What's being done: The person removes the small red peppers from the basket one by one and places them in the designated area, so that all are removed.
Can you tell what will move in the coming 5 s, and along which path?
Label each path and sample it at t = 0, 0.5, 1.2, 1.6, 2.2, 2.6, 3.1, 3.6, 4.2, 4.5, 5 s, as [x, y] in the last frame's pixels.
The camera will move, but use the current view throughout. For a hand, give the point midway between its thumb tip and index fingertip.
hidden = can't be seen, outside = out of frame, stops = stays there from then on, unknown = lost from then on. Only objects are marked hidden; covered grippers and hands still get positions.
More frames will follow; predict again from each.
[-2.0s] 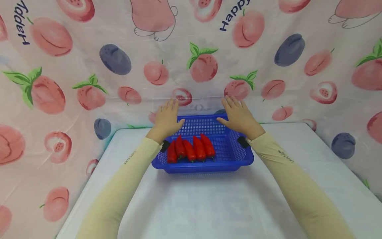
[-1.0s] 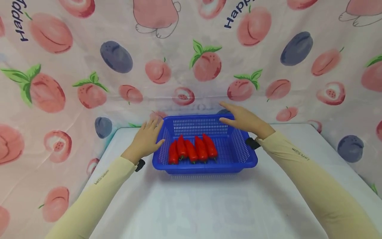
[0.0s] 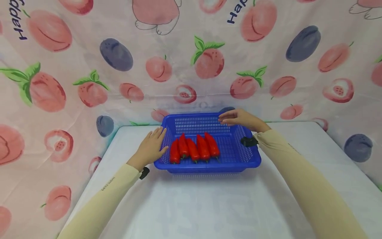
right hand: [221, 120] [219, 123] [214, 129] [213, 131] [213, 138] [213, 142] stops

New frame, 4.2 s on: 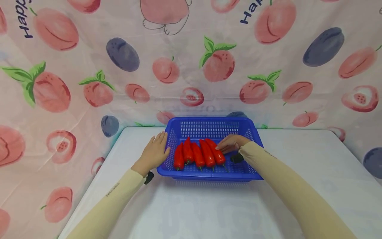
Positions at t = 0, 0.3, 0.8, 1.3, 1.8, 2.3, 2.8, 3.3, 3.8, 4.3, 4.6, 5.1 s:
small red pepper: [217, 152] [216, 152] [217, 151] [217, 151] [217, 150] [218, 149] [220, 145] [222, 139] [225, 130] [238, 121] [248, 116] [265, 115]
right hand: [217, 148] [217, 149] [217, 148] [217, 148] [217, 148] [218, 146] [220, 142] [223, 137] [226, 127] [240, 116] [252, 111] [266, 110]

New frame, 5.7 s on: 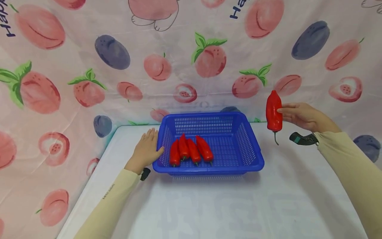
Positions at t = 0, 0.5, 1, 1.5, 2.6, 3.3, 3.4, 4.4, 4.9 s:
small red pepper: [274, 112] [279, 117] [281, 126] [283, 135] [275, 145] [271, 146] stops
right hand: [276, 106] [282, 112] [281, 121] [283, 131] [277, 141] [273, 142] [273, 142] [277, 143] [281, 138]

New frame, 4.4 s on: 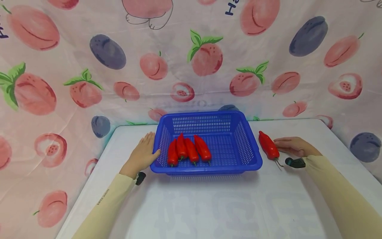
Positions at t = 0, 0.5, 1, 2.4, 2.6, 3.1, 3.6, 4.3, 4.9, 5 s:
right hand: [276, 141] [280, 137] [284, 126] [248, 107] [245, 106] [233, 109] [222, 112] [214, 119] [207, 125] [206, 126]

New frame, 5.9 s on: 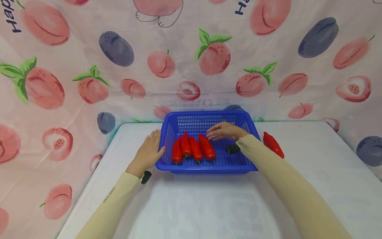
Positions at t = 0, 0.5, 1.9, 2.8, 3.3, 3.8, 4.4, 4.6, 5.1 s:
right hand: [209, 133] [210, 136] [209, 142] stops

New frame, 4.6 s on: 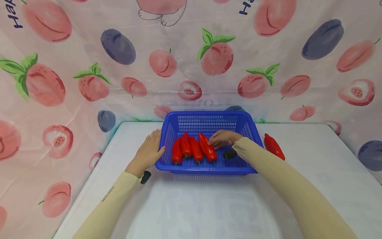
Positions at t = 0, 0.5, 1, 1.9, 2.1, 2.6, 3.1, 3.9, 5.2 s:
small red pepper: [208, 148] [209, 147] [209, 146] [209, 145] [209, 145] [208, 145] [209, 143] [209, 133] [220, 111]
right hand: [210, 145] [210, 143] [210, 143] [210, 141] [210, 142] [208, 141] [208, 140] [212, 129] [222, 108]

